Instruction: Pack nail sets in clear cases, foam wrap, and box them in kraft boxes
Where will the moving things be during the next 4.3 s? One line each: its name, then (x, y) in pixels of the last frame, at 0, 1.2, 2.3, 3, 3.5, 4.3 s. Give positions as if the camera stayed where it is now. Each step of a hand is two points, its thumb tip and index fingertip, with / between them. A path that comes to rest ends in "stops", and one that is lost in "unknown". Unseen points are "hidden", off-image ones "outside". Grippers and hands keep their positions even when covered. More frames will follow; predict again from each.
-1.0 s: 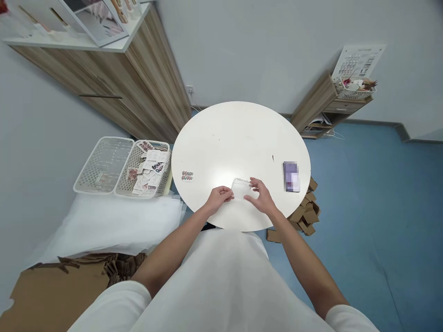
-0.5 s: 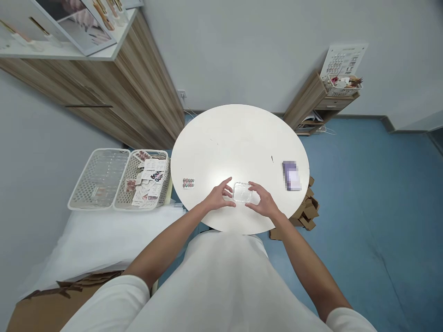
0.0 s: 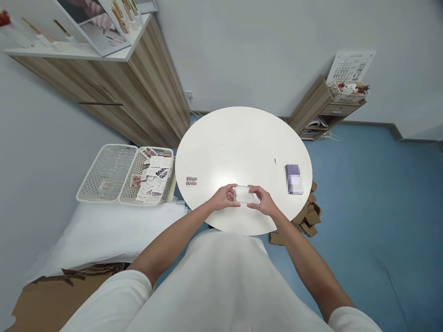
left hand: (240, 207)/(239, 187) (235, 208)/(235, 193) (226, 202)/(223, 191) (188, 181)/(188, 172) (189, 186)/(190, 175) (189, 186)/(191, 177)

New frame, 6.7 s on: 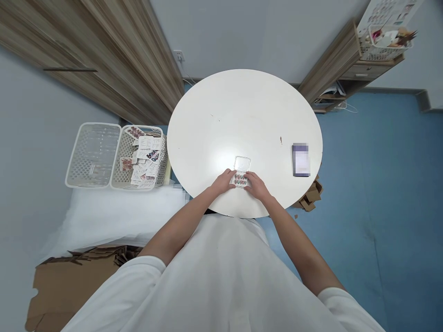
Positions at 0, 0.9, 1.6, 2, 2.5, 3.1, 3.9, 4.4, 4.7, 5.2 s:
clear plastic hinged case: (242, 172) (240, 172) (244, 179) (248, 178) (248, 184) (247, 179) (231, 170) (185, 165) (181, 159) (180, 160)
card of press-on nails: (241, 181) (240, 180) (243, 187) (246, 187) (248, 187) (248, 179) (231, 171) (185, 165) (181, 159) (181, 159)
left hand: (234, 187)/(238, 173) (233, 182)/(233, 176) (237, 185)/(237, 182) (238, 186)/(240, 182) (239, 184)/(241, 180) (239, 179)/(240, 175) (226, 176)/(222, 167) (186, 171)/(180, 163) (182, 166)/(177, 157) (182, 170)/(174, 161)
right hand: (246, 187)/(243, 177) (248, 183)/(249, 174) (254, 178)/(250, 173) (258, 175)/(254, 169) (264, 175)/(254, 173) (256, 181)/(257, 174) (238, 172)/(240, 166) (188, 167)/(193, 159) (183, 163)/(184, 159) (187, 167)/(193, 156)

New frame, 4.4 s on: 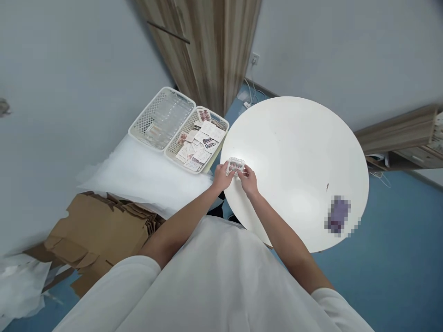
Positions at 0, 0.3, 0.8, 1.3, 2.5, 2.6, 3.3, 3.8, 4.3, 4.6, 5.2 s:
white foam wrap sheet: hidden hidden hidden (169, 183) (159, 176) (161, 176) (160, 180) (174, 183) (257, 185) (278, 197) (279, 191)
left hand: (234, 172)/(229, 162) (230, 165)/(228, 155) (229, 169)/(225, 158) (205, 201)/(201, 193) unknown
right hand: (240, 171)/(243, 165) (235, 165)/(236, 160) (237, 170)/(243, 161) (216, 193)/(216, 184) (171, 194)/(167, 183) (169, 198)/(163, 190) (163, 173)/(165, 173) (190, 175)/(177, 169) (290, 203)/(292, 188) (301, 218)/(303, 204) (289, 218)/(290, 207)

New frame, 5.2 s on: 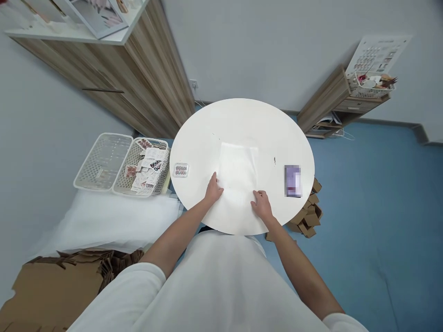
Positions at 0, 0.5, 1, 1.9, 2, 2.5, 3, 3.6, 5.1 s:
clear plastic hinged case: (181, 170) (181, 170) (181, 170) (181, 171) (183, 172) (225, 185) (237, 197) stops
card of press-on nails: (181, 170) (181, 170) (181, 170) (180, 171) (187, 173) (225, 185) (237, 197) hidden (238, 197)
left hand: (222, 189)/(215, 173) (225, 207)/(227, 193) (225, 207)/(227, 194) (179, 177)/(176, 170) (180, 178)/(178, 171) (215, 189)/(219, 184) (229, 200)/(232, 195) (234, 208)/(232, 199) (219, 197)/(221, 197)
right hand: (253, 203)/(252, 193) (248, 209)/(245, 200) (248, 206)/(246, 198) (179, 187)/(186, 174) (182, 187)/(188, 174) (227, 205)/(230, 189) (245, 216)/(242, 199) (243, 218)/(242, 204) (252, 201)/(251, 204)

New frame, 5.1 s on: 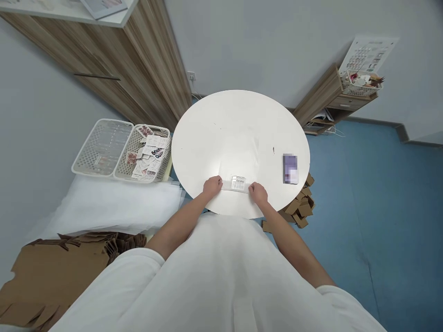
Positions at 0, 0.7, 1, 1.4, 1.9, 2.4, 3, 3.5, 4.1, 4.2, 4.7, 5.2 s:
white foam wrap sheet: (238, 166) (240, 163) (238, 171) (241, 173) (238, 176) (235, 176) (236, 176) (234, 179) stops
left hand: (221, 184)/(222, 184) (231, 194)/(237, 187) (231, 198)/(235, 191) (233, 188)/(233, 187) (229, 185)/(228, 184) (221, 189)/(219, 190) (230, 198)/(233, 186) (230, 195)/(232, 191) (221, 179)/(217, 182) (220, 179)/(216, 181) (231, 191)/(235, 184) (237, 201)/(243, 189)
right hand: (252, 188)/(251, 190) (242, 194)/(241, 187) (241, 199)/(241, 191) (243, 190)/(243, 190) (247, 186)/(245, 187) (246, 185)/(245, 184) (241, 199)/(239, 189) (241, 198)/(240, 193) (248, 180)/(247, 179) (251, 181)/(249, 179) (249, 182)/(253, 178) (249, 182)/(250, 183)

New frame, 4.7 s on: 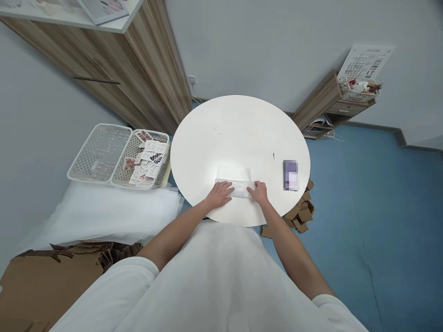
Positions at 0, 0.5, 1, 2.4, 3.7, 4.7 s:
left hand: (231, 198)/(235, 190) (237, 208)/(244, 196) (234, 206)/(240, 196) (219, 194)/(216, 190) (228, 201)/(230, 192) (225, 195)/(225, 191)
right hand: (249, 188)/(253, 184) (249, 188)/(251, 189) (242, 188)/(241, 186) (234, 201)/(233, 187) (233, 199)/(231, 190) (234, 191)/(233, 191)

